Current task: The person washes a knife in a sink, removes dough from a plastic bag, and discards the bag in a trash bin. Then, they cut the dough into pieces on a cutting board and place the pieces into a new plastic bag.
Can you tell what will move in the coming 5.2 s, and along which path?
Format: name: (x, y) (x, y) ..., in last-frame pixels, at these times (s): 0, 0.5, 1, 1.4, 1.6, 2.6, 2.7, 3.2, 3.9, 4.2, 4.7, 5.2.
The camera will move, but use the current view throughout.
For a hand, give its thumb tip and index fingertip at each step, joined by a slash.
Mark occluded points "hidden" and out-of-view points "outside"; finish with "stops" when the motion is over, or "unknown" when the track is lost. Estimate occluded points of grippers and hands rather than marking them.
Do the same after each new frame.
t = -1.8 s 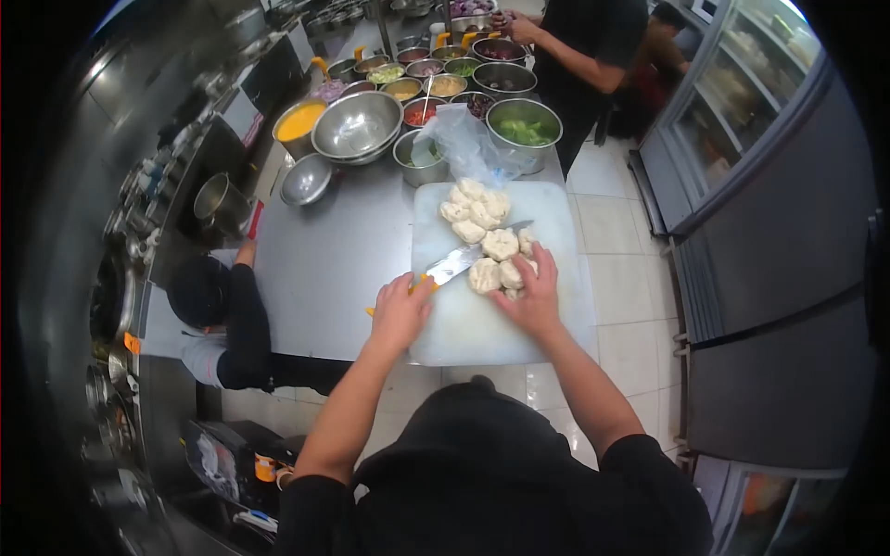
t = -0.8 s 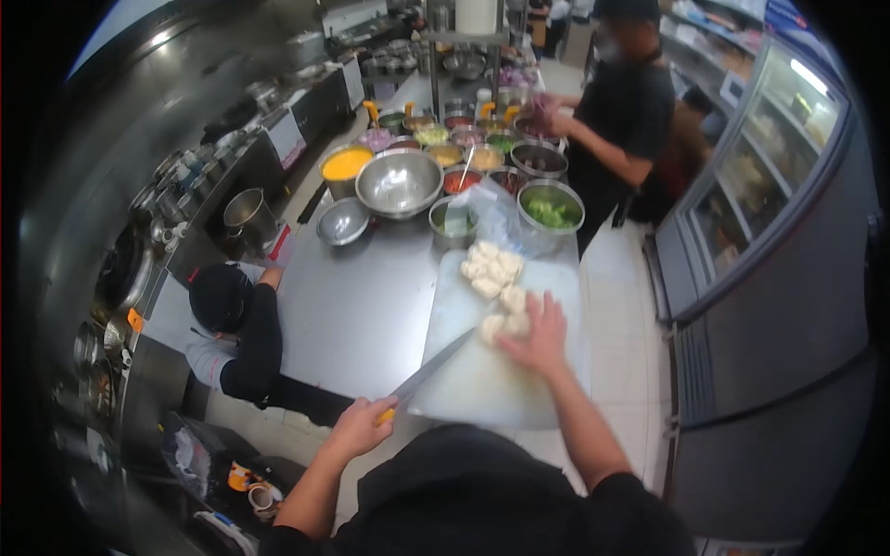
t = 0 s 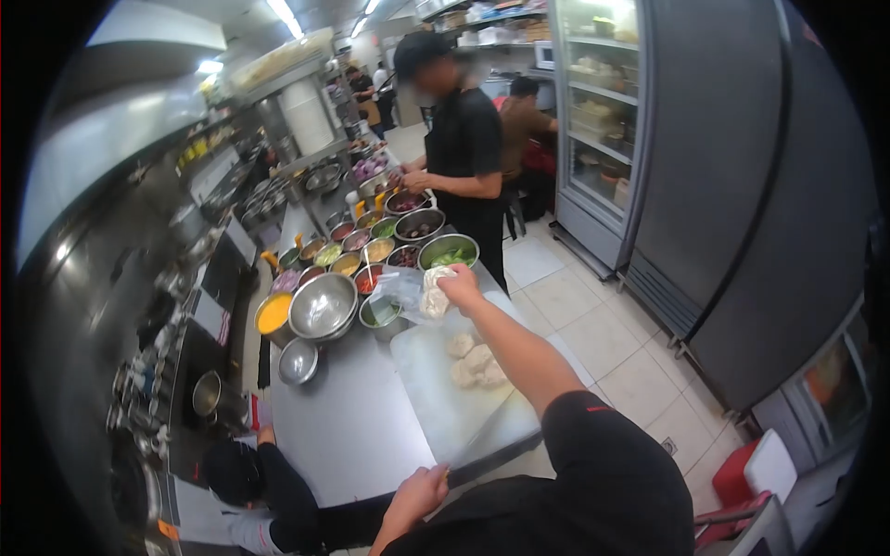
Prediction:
yellow-handled knife: (466, 448) (453, 393) (451, 398) (442, 424) (448, 427) (452, 434) (450, 428) (444, 395) (391, 400) (396, 414) stops
clear plastic dough bag: (435, 293) (520, 364) (498, 376) (498, 355) (510, 364) (506, 368) (503, 367) (504, 380) (503, 388) (490, 364) (494, 376) (491, 365)
left hand: (445, 481)/(444, 468) (438, 408)/(434, 407) (436, 423)/(436, 407) (436, 465)/(430, 446) (441, 478)/(430, 458) (448, 466)/(441, 445) (454, 455)/(449, 434) (435, 428)/(428, 410) (417, 419)/(397, 411) (511, 384)/(500, 374) (479, 377)/(473, 379) (484, 354)/(476, 355)
right hand: (439, 282)/(446, 269) (534, 333)/(536, 336) (489, 426)/(495, 412) (517, 350)/(518, 349) (515, 338)/(518, 340) (504, 344)/(506, 343) (507, 351)/(508, 350) (523, 376)/(523, 373) (525, 370)/(527, 371) (498, 388)/(496, 379) (514, 374)/(509, 345) (498, 392)/(520, 338)

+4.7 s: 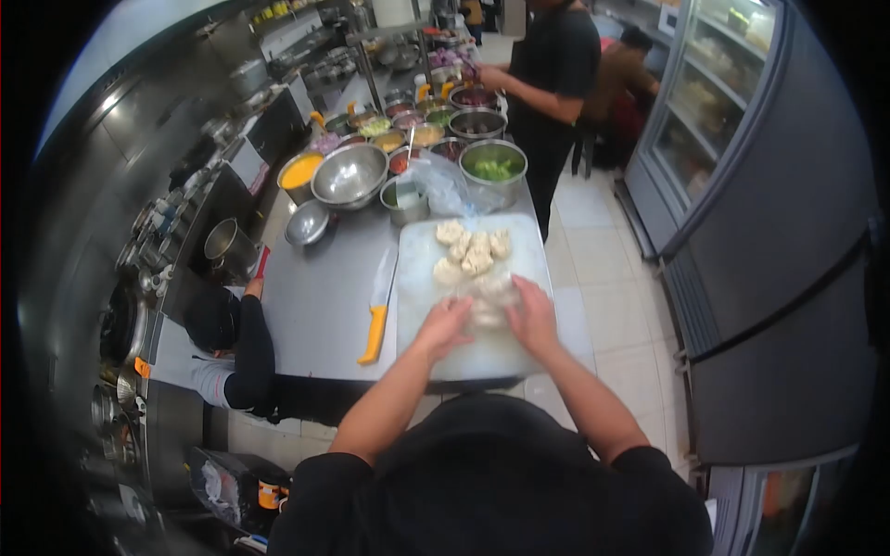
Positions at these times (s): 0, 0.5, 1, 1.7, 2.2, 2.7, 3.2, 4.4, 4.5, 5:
clear plastic dough bag: (487, 303) (487, 290) (499, 275) (373, 231) (281, 437) (246, 498) (174, 476) (218, 487) stops
left hand: (470, 297)/(466, 297) (485, 275)/(476, 274) (490, 254)/(490, 247) (342, 253)/(336, 246) (273, 462)/(274, 458) outside outside outside outside (324, 480)/(303, 465)
right hand: (508, 310)/(515, 278) (484, 321)/(529, 274) (477, 311)/(527, 260) (490, 302)/(522, 266) (328, 480)/(280, 433) (245, 504)/(241, 498) (171, 480)/(169, 470) (277, 484)/(288, 475) (287, 481)/(298, 475) (434, 339)/(446, 332)

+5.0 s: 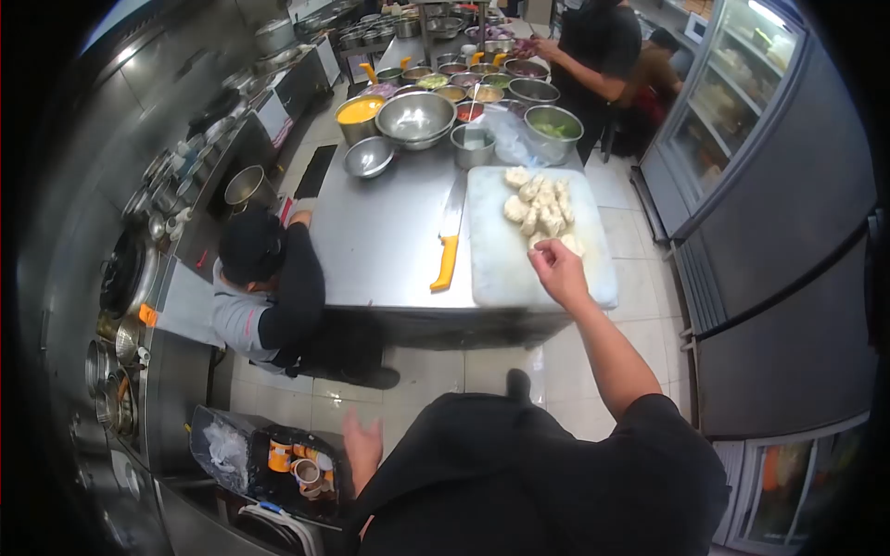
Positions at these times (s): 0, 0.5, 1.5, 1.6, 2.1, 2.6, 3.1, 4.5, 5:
yellow-handled knife: (451, 234) (448, 234) (513, 313) (513, 315) (516, 319) (539, 318) (536, 293) (526, 303) (537, 297)
pale dough round: (570, 247) (571, 244) (573, 271) (573, 272) (572, 273) (572, 271) stops
left hand: (376, 423)/(351, 407) (465, 268)/(453, 246) (497, 316)/(489, 319) (499, 315)/(490, 323) (505, 321)/(495, 331) (537, 314)/(532, 323) (527, 297)/(520, 298) (507, 333)/(523, 295) (518, 321)/(539, 287)
right hand: (530, 254)/(537, 251) (577, 247)/(583, 233) (580, 278)/(584, 264) (579, 278)/(583, 266) (578, 278)/(583, 266) (577, 279)/(582, 268) (576, 266)/(565, 253) (581, 277)/(578, 261) (579, 277)/(577, 261)

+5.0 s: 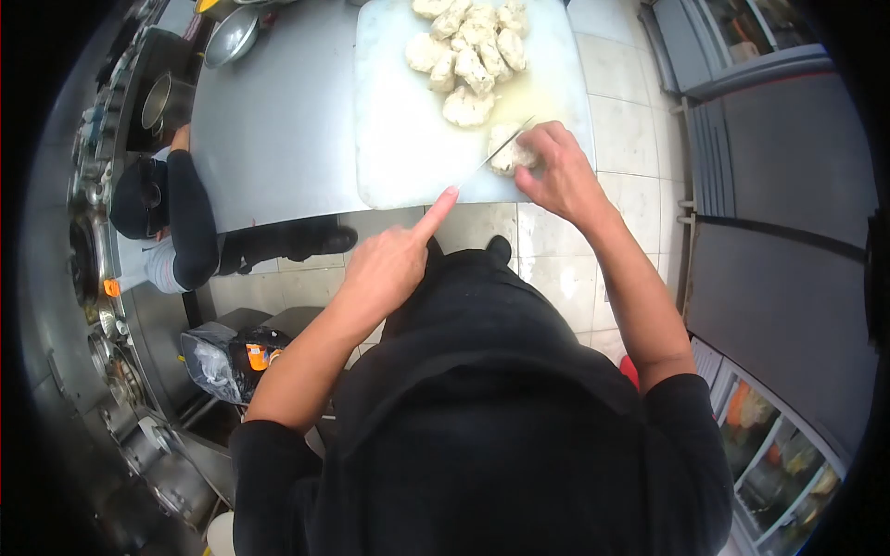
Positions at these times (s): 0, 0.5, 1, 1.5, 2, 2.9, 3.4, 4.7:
yellow-handled knife: (459, 190) (476, 181) (483, 188) (487, 192) (393, 215) (372, 233) (417, 250) (431, 219)
pale dough round: (510, 149) (515, 147) (514, 145) (513, 143) (503, 139) (525, 99) (537, 80) (537, 80)
pale dough round: (474, 72) (474, 72) (474, 72) (474, 72) (474, 72) (490, 65) (510, 177) (499, 164)
left hand: (412, 250)/(447, 193) (421, 237)/(462, 180) (429, 248)/(468, 190) (433, 242)/(478, 187) (378, 267)/(370, 202) (367, 289)/(352, 234) (399, 274)/(399, 278) (410, 250)/(399, 240)
right hand: (524, 169)/(523, 142) (525, 170)/(530, 150) (531, 168)/(536, 156) (535, 171)/(539, 164) (486, 154)/(502, 118) (497, 85)/(504, 63) (523, 201)/(535, 161) (522, 188)/(523, 144)

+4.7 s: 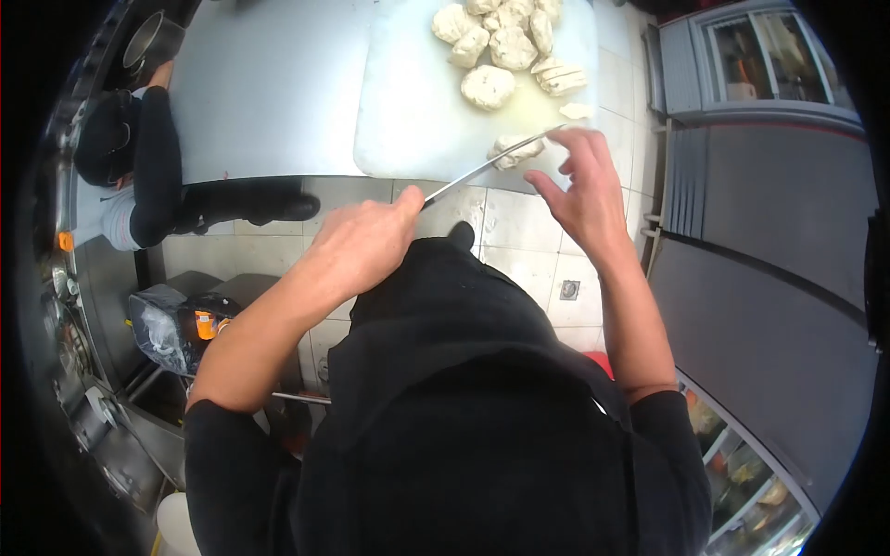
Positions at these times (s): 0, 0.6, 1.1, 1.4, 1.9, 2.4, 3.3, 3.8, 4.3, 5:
yellow-handled knife: (438, 195) (378, 216) (421, 196) (444, 187) (464, 175) (479, 169) (492, 174) (387, 191) (368, 205) (346, 213)
pale dough round: (517, 150) (541, 143) (518, 148) (519, 148) (521, 143) (520, 139) (520, 132) (507, 121) (526, 99) (546, 107)
pale dough round: (488, 88) (488, 88) (488, 88) (488, 88) (488, 88) (488, 88) (488, 88) (488, 88) (488, 88) (443, 100)
left hand: (410, 224)/(399, 212) (343, 257)/(339, 241) (374, 245)/(406, 189) (376, 245)/(433, 189) (390, 230)/(454, 174) (410, 220)/(465, 163) (426, 216)/(477, 173) (359, 242)/(366, 177) (353, 256)/(345, 192) (348, 255)/(331, 197)
right hand: (537, 179)/(546, 136) (544, 139)/(547, 119) (513, 177)/(534, 134) (525, 167)/(539, 140) (523, 164)/(542, 143) (528, 169)/(545, 148) (535, 169)/(542, 157) (489, 130)/(509, 106) (500, 107)/(532, 57) (432, 126)/(443, 85)

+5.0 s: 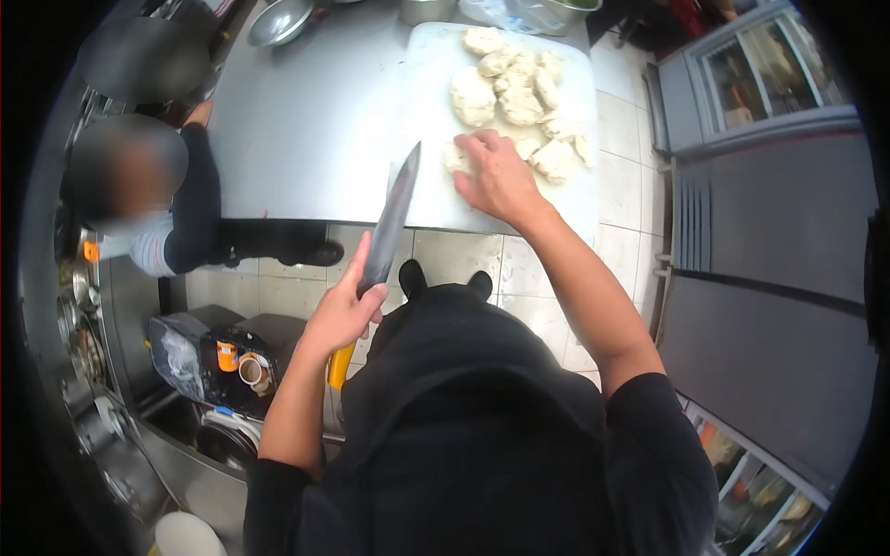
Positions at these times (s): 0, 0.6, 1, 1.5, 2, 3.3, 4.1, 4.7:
yellow-handled knife: (380, 254) (381, 265) (375, 271) (404, 245) (408, 220) (392, 227) (423, 211) (413, 217)
pale dough round: (463, 156) (450, 180) (452, 179) (454, 178) (441, 183) (454, 181) stops
left hand: (381, 291)/(365, 240) (372, 285)/(372, 236) (362, 294)/(372, 246) (393, 260)/(407, 208) (357, 267)/(395, 219) (355, 292)/(377, 232) (380, 267)/(411, 208) (392, 247)/(410, 191)
right hand: (454, 179)/(463, 143) (462, 190)/(464, 163) (461, 189)/(462, 163) (464, 191)/(465, 162) (457, 188)/(440, 161) (455, 204)/(462, 152) (466, 191)/(472, 162) (470, 193)/(477, 170)

